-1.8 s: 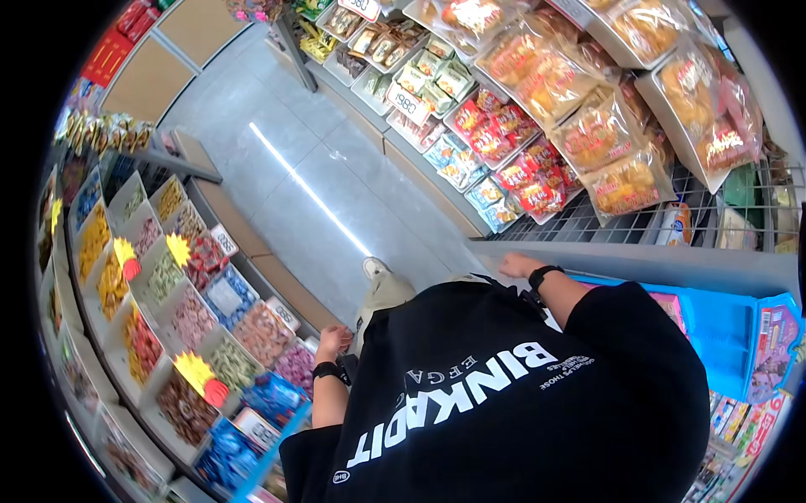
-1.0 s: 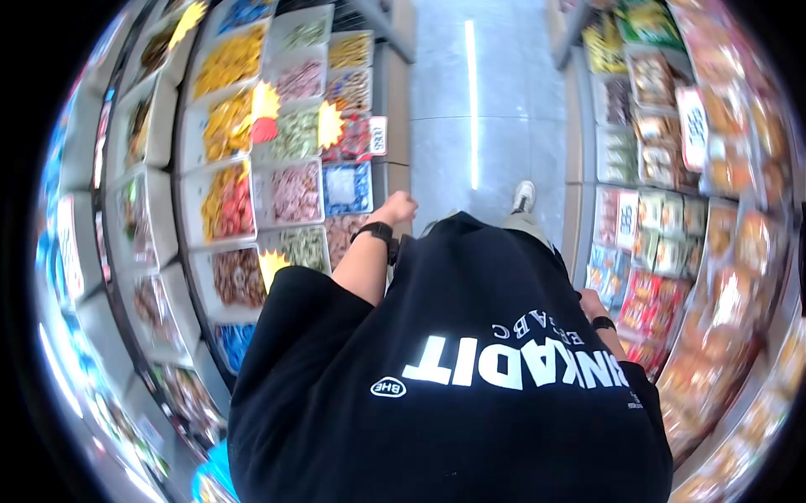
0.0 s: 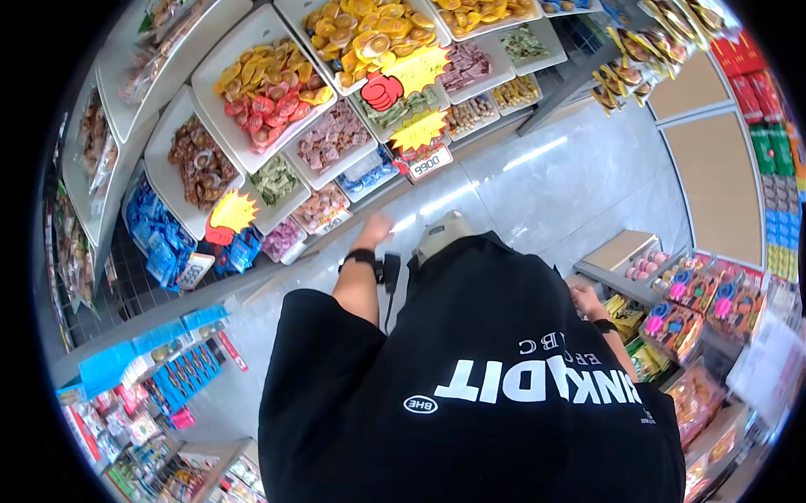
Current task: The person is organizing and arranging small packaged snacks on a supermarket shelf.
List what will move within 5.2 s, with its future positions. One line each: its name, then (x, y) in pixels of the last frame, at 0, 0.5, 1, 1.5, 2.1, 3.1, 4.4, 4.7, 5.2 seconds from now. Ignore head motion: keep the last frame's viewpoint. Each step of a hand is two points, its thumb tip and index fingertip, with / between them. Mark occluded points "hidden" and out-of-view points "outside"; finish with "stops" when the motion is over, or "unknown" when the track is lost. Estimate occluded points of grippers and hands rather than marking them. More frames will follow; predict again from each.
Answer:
left hand: (391, 221)/(390, 228) (392, 304)/(392, 307) (439, 310)/(443, 312) (478, 322)/(478, 323) (414, 293)/(418, 294) (394, 276)/(398, 272) (413, 300)/(413, 300) (425, 306)/(427, 309) (414, 300)/(417, 302)
right hand: (570, 286)/(567, 288) (580, 222)/(578, 228) (554, 173)/(561, 175) (556, 166)/(555, 167) (536, 170)/(541, 176) (522, 121)/(521, 124) unknown

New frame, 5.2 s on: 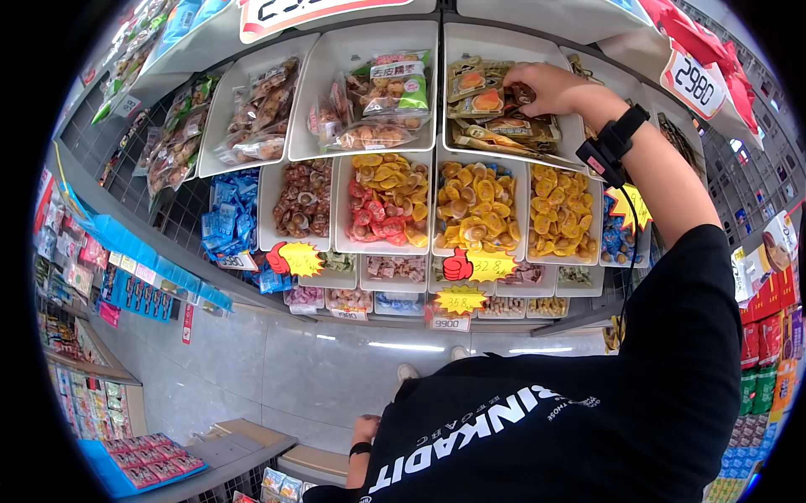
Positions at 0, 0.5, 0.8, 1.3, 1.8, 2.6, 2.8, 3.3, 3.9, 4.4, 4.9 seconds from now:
gold foil snack packet: (480, 103) (480, 103) (480, 103) (480, 103) (480, 103) (480, 103) (480, 103) (480, 103) (466, 111) (466, 107) (475, 67)
right hand: (526, 104)/(510, 79) (520, 83)/(513, 67) (519, 104)/(514, 85) (534, 104)/(533, 101) (552, 102)/(525, 86) (554, 101)/(526, 66) (551, 99)/(522, 67) (520, 116)/(500, 88) (488, 100)/(475, 85) (486, 96)/(476, 88) (503, 56)/(491, 51)

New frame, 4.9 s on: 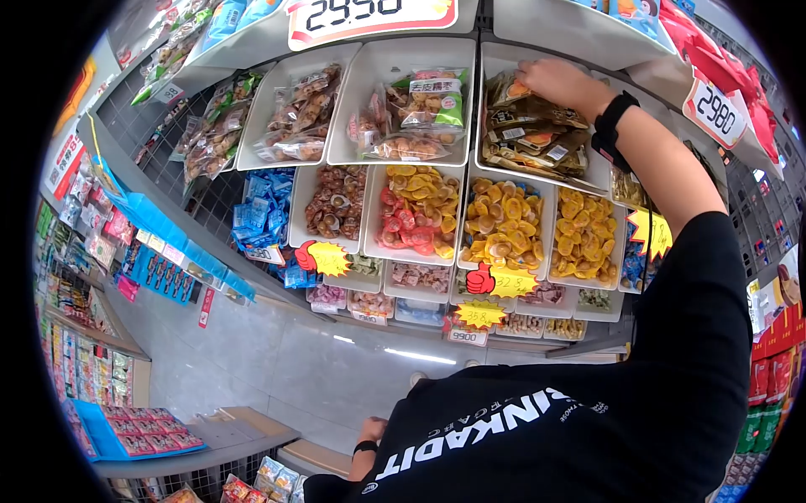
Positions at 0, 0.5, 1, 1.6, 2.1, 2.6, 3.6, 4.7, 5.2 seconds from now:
gold foil snack packet: (509, 88) (503, 101) stops
right hand: (536, 79)/(524, 73) (521, 93)/(511, 84) (536, 119)/(531, 79) (550, 99)/(533, 79) (519, 113)/(515, 88) (528, 122)/(536, 95) (537, 72)/(530, 59) (582, 139)/(564, 95) (560, 121)/(535, 94)

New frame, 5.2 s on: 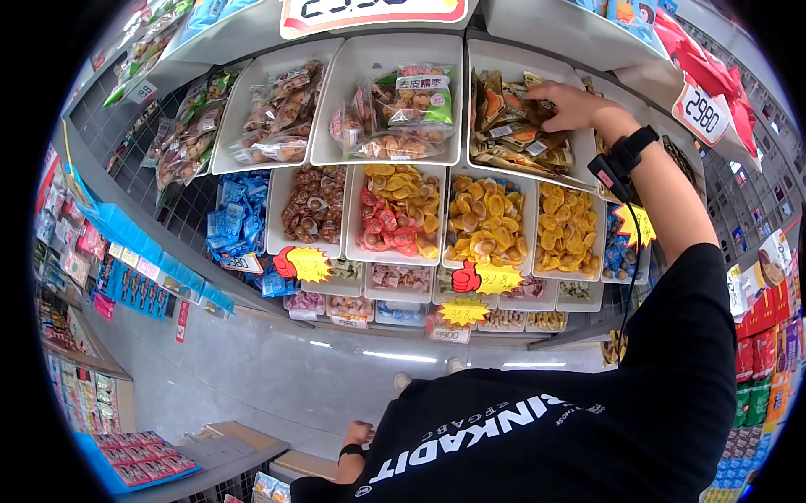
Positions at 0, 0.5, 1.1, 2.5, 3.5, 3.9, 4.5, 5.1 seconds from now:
right hand: (548, 119)/(523, 92) (545, 114)/(531, 95) (542, 105)/(525, 79) (538, 130)/(522, 116) (504, 76)/(522, 63) (512, 118)/(512, 88) (571, 142)/(568, 124) (558, 155)/(548, 126)

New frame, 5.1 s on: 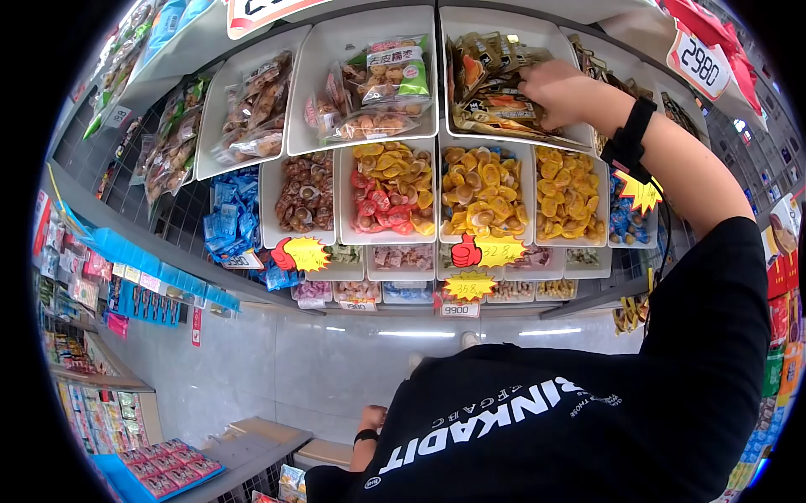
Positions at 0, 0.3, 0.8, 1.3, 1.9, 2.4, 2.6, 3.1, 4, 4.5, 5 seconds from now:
bunch of gold foil snack packets: (506, 103) (503, 99) (514, 92) (527, 52) (528, 62) (506, 45) (522, 47) (560, 58) (523, 91) (576, 75) (584, 90)
bunch of gold foil snack packets: hidden hidden hidden hidden hidden hidden hidden (505, 64) (507, 58) (510, 82) (522, 87)
left hand: (387, 404)/(387, 406) (387, 401)/(387, 403) (387, 402)/(386, 402) (384, 394)/(384, 395) (387, 396)/(386, 397) (342, 353)/(347, 353) (318, 307)/(320, 302) (480, 82)/(475, 46) (475, 53)/(485, 39) (513, 56)/(511, 39) (541, 62)/(539, 46)
right hand: (548, 117)/(533, 87) (538, 110)/(532, 94) (547, 93)/(544, 83) (561, 59)/(565, 57) (553, 52)/(545, 45) (539, 49)/(549, 45) (560, 48)/(558, 48) (566, 26)/(555, 16) (520, 110)/(522, 88) (571, 72)/(577, 61) (584, 76)/(587, 70)

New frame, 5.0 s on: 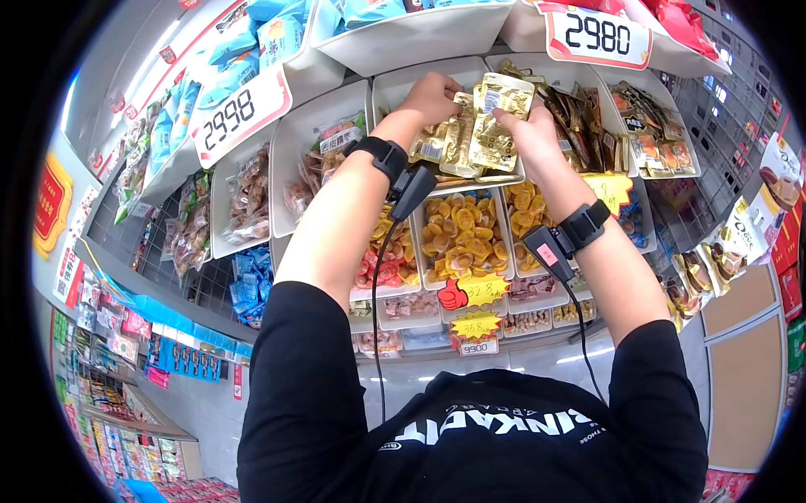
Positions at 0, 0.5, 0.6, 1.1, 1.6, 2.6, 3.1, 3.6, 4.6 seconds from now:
bunch of gold foil snack packets: (500, 119) (468, 126) (469, 127) (476, 130) (480, 125) (470, 126) (454, 133) (451, 128) (477, 135)
bunch of gold foil snack packets: (450, 136) (422, 146) (424, 141) (415, 112) (428, 121) hidden hidden hidden hidden
left hand: (461, 105)/(459, 88) (433, 119)/(435, 110) (428, 136)/(429, 123) (406, 123)/(401, 112) (429, 129)/(431, 116) (457, 150)/(449, 124) (433, 128)/(424, 114) (451, 92)/(457, 96) (497, 126)/(460, 140)
right hand: (495, 107)/(502, 97) (464, 119)/(479, 107) (466, 119)/(480, 107) (477, 117)/(480, 103) (484, 111)/(482, 95) (476, 134)/(475, 112) (481, 161)/(480, 149) (472, 139)/(465, 126) (525, 136)/(509, 111)

